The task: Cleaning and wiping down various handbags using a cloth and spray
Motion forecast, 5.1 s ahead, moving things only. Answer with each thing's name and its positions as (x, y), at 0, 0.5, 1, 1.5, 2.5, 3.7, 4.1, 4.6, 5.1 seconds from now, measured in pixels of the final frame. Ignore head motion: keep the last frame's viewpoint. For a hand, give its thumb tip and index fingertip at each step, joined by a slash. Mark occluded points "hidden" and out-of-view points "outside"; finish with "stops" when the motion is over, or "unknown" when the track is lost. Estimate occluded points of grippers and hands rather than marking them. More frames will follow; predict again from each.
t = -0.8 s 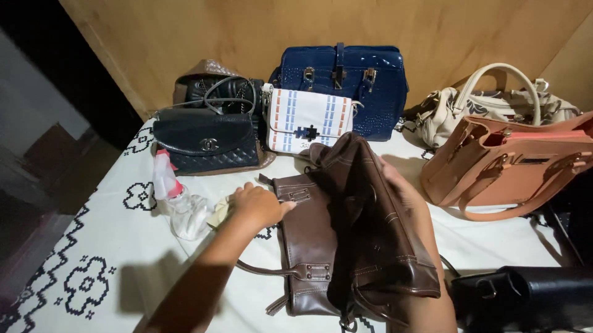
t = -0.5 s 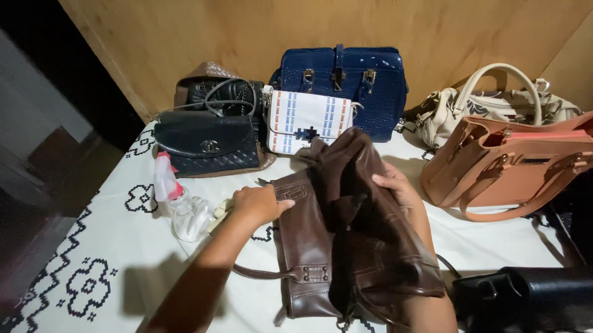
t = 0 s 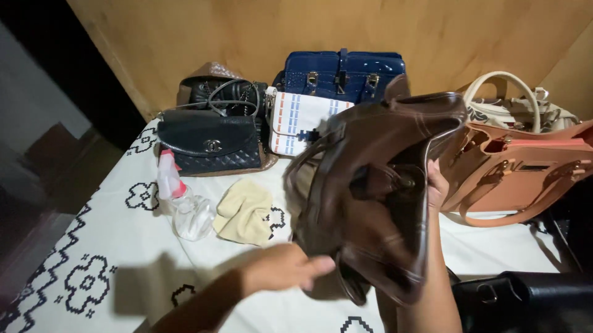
dark brown leather handbag: (372, 192) (405, 163) (327, 163) (332, 174) (336, 191) (335, 186) (324, 158) (314, 127) (324, 123)
white purse with blue and orange stripes: (307, 124) (307, 124) (307, 124) (307, 124) (307, 124) (317, 110) (308, 30) (290, 26) (270, 26)
left hand: (327, 263)/(302, 287) (320, 209)/(335, 205) (278, 175)/(274, 165) (288, 202)/(285, 174) (278, 173)/(274, 150) (291, 109)/(287, 89) (276, 39)/(261, 17) (262, 27)/outside (222, 2)/outside
right hand: (427, 160)/(420, 161) (458, 180)/(447, 148) (432, 166)/(411, 161) (412, 156)/(434, 142) (407, 172)/(411, 158) (399, 196)/(400, 163) (383, 149)/(392, 126) (362, 125)/(373, 100) (308, 134)/(314, 105)

